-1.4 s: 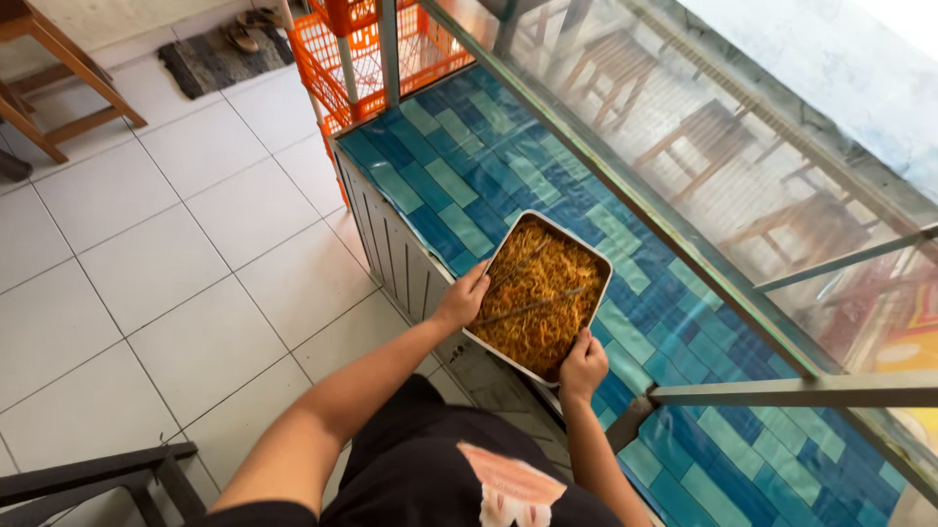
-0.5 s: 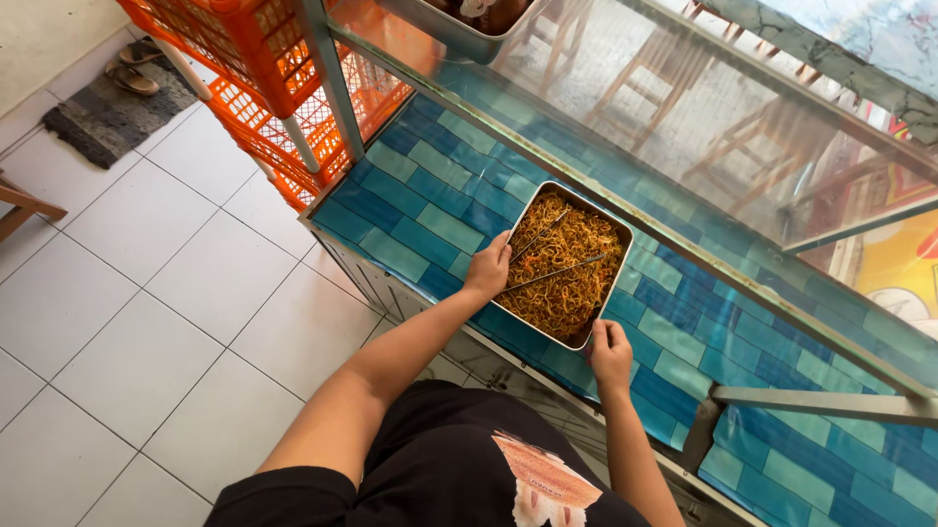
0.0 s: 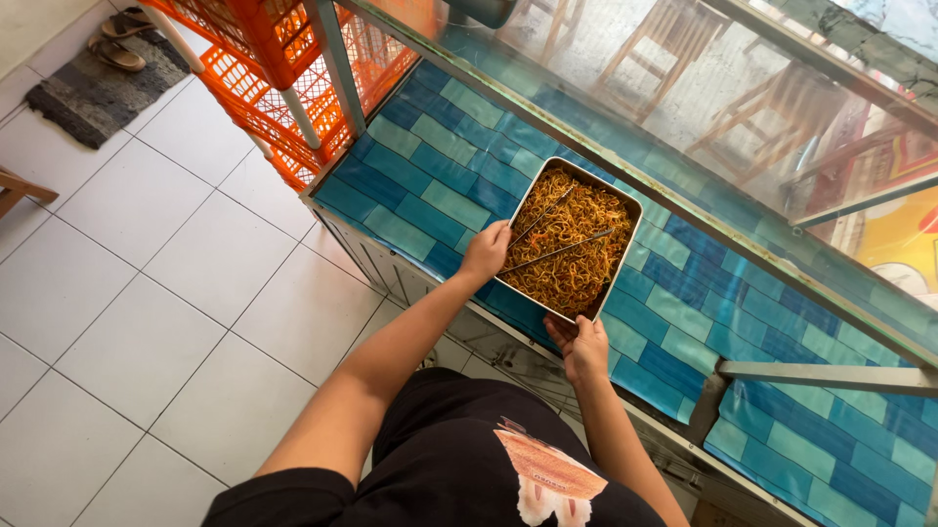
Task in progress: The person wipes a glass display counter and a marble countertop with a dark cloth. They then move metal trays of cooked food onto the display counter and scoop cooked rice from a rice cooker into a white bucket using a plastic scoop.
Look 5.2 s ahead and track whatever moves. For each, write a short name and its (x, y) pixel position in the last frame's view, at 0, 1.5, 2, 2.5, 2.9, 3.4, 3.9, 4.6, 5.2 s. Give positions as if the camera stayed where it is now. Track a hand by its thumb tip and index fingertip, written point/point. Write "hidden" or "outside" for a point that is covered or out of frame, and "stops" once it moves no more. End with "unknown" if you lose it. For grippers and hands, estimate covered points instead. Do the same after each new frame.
metal tray of fried noodles: (569, 240) (589, 166) (591, 180) hidden hidden hidden hidden hidden hidden
left hand: (506, 229)/(510, 223) (496, 280)/(507, 269) (498, 291)/(504, 282) (587, 477)/(581, 478) outside outside outside outside outside
right hand: (582, 315)/(574, 309) (595, 246)/(589, 244) (565, 315)/(567, 304) outside outside outside outside outside outside

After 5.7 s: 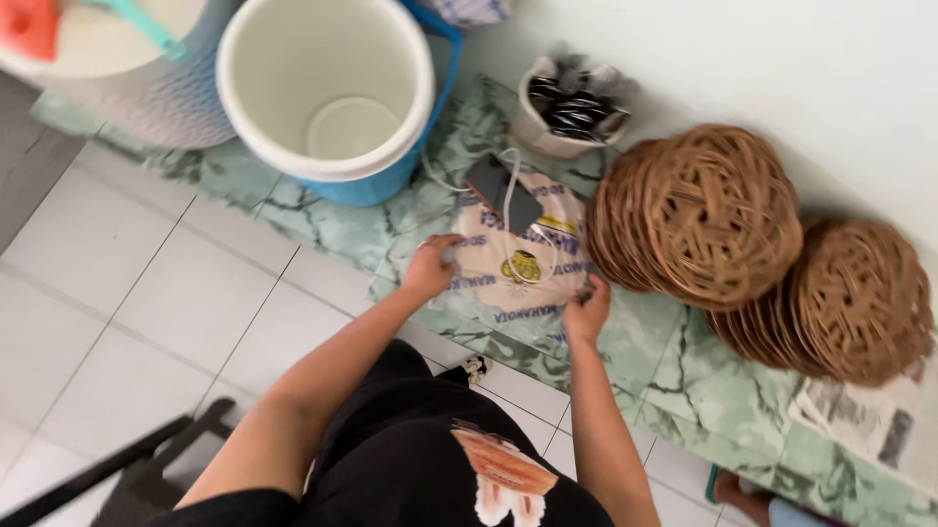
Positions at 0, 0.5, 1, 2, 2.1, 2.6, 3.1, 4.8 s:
teal plastic rice scoop: (139, 21) (139, 21) (139, 21) (139, 21) (139, 21) (179, 26) (233, 75) (351, 142)
white rice cooker lid with orange handle: (81, 22) (81, 22) (81, 22) (81, 22) (81, 22) outside outside outside
blue bucket with white interior: (328, 88) (328, 88) (328, 88) (328, 88) (328, 88) (328, 88) (328, 88) (393, 105)
printed plastic bag of round paper liners: (520, 252) (525, 265) (490, 204) stops
left hand: (446, 266)/(459, 239) (485, 267)/(503, 239) (498, 284)/(507, 278) (104, 26)/outside (117, 44)/outside (96, 68)/(107, 22) (68, 7)/outside outside
right hand: (576, 292)/(593, 275) (666, 311)/(681, 305) (637, 357)/(667, 361) (172, 105)/(172, 88) (151, 68)/(152, 49) (167, 47)/(163, 17) (204, 99)/(221, 84) (300, 155)/(328, 149)

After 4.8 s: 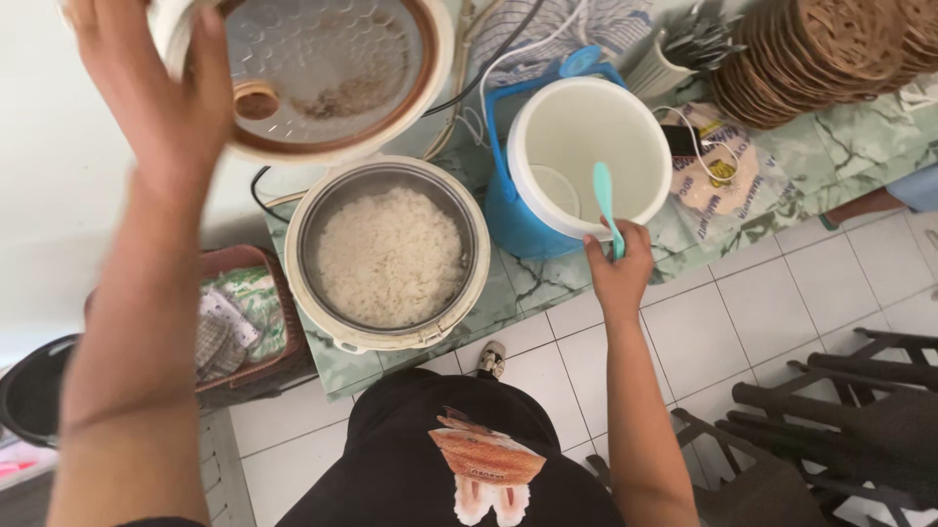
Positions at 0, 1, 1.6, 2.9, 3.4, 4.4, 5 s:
teal plastic rice scoop: (607, 205) (566, 235) (615, 239) (404, 211) (377, 236) (604, 145) (609, 120)
white rice cooker lid with orange handle: (311, 62) (338, 69) stops
blue bucket with white interior: (582, 164) (592, 186) (595, 188) (595, 188) (595, 188) (600, 202) (581, 195)
left hand: (209, 34)/(176, 3) (400, 266)/(401, 257) (365, 270)/(367, 268) (273, 296)/(268, 254) (270, 291)/(271, 253) (263, 313)/(246, 293) (561, 259)/(505, 242)
right hand: (587, 241)/(603, 221) (560, 256)/(582, 249) (608, 263)/(624, 255) (420, 231)/(433, 224) (402, 262)/(408, 254) (638, 156)/(629, 137) (627, 123)/(607, 103)

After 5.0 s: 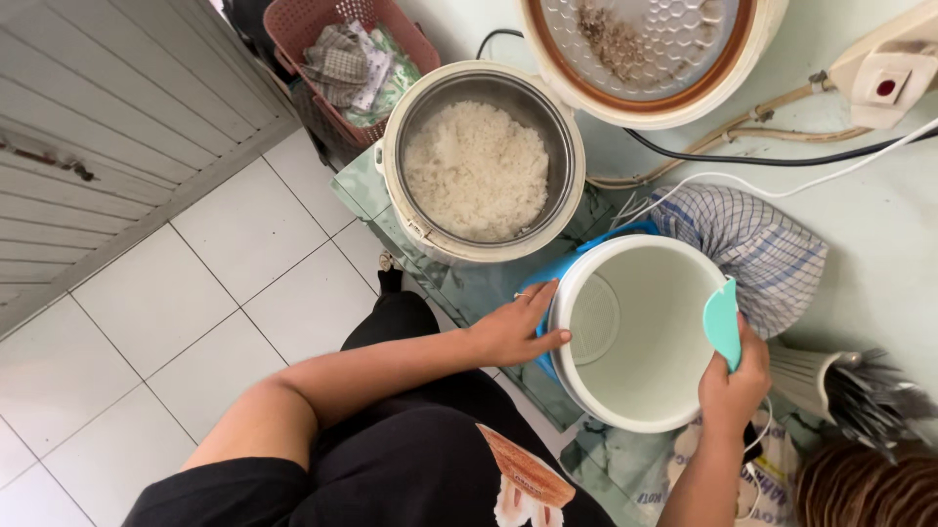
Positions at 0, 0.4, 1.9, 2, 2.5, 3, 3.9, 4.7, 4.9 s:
teal plastic rice scoop: (723, 324) (729, 321) (651, 327) (579, 282) (542, 226) (548, 195) (529, 177) (558, 254) (627, 332)
blue bucket with white interior: (635, 331) (635, 324) (653, 349) stops
left hand: (567, 336)/(555, 278) (573, 321)/(553, 261) (561, 169)/(576, 151) (550, 131)/(566, 116) (509, 63)/(519, 73) (504, 54)/(522, 69) (473, 41)/(504, 54) (451, 88)/(487, 88) (476, 115)/(506, 116)
right hand: (729, 343)/(739, 314) (723, 340)/(732, 323) (655, 360)/(671, 347) (584, 317)/(616, 302) (528, 262)/(547, 254) (537, 213)/(551, 213) (525, 188)/(540, 194) (551, 268)/(570, 271) (620, 347)/(640, 351)

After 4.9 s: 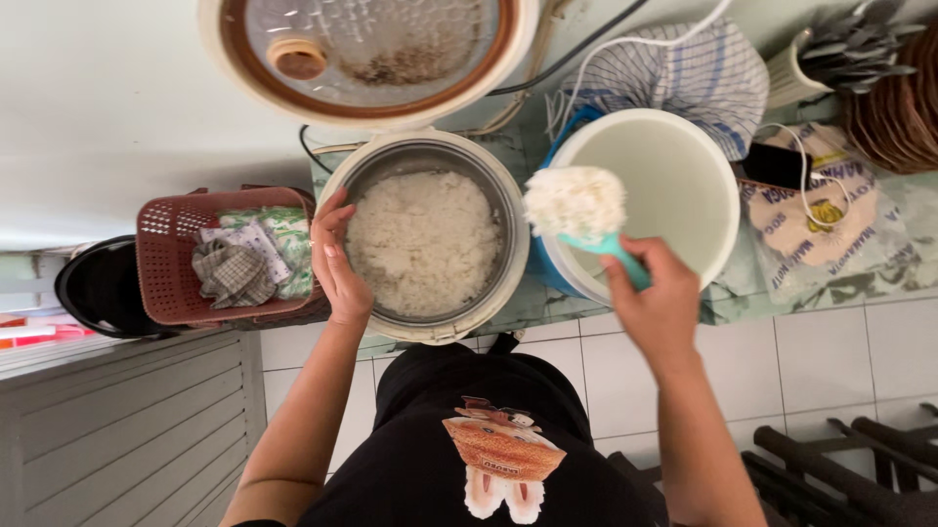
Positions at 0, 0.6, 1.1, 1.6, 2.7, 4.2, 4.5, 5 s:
teal plastic rice scoop: (598, 242) (617, 210) (604, 220) (584, 201) (473, 229) (427, 219) (445, 227) (472, 242)
left hand: (328, 244)/(351, 208) (398, 254)/(420, 229) (399, 288)/(413, 261) (426, 293)/(441, 271) (317, 217)/(324, 200) (315, 196)/(345, 173) (310, 204)/(335, 183) (284, 248)/(303, 219)
right hand: (605, 258)/(622, 243) (651, 215)/(660, 210) (625, 212)/(626, 203) (609, 195)/(603, 185) (497, 246)/(504, 228) (424, 229)/(437, 213) (450, 236)/(451, 197) (500, 253)/(491, 217)

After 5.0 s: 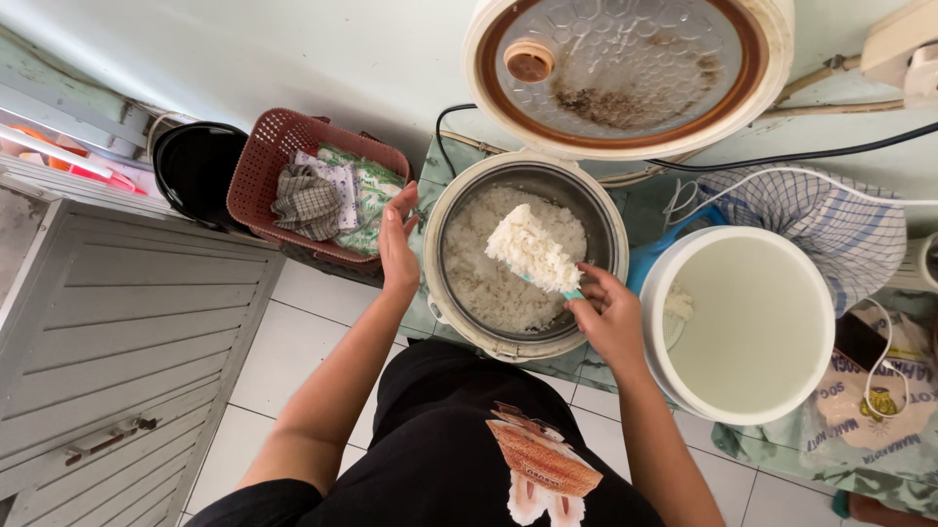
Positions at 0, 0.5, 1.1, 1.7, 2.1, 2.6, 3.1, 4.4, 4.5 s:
teal plastic rice scoop: (553, 280) (562, 296) (563, 305) (573, 312) (645, 326) (746, 308) (676, 295) (602, 278) (601, 272)
left hand: (390, 211)/(414, 192) (410, 223)/(429, 200) (422, 221)/(439, 198) (421, 234)/(441, 195) (459, 256)/(471, 211) (509, 292)/(516, 247) (500, 321)/(502, 278) (438, 229)/(453, 207) (438, 221)/(453, 201)
right hand: (575, 300)/(579, 265) (587, 319)/(590, 281) (587, 329)/(591, 286) (593, 336)/(599, 291) (676, 359)/(681, 308) (764, 358)/(763, 312) (706, 310)/(688, 293) (623, 308)/(629, 301) (614, 296)/(622, 295)

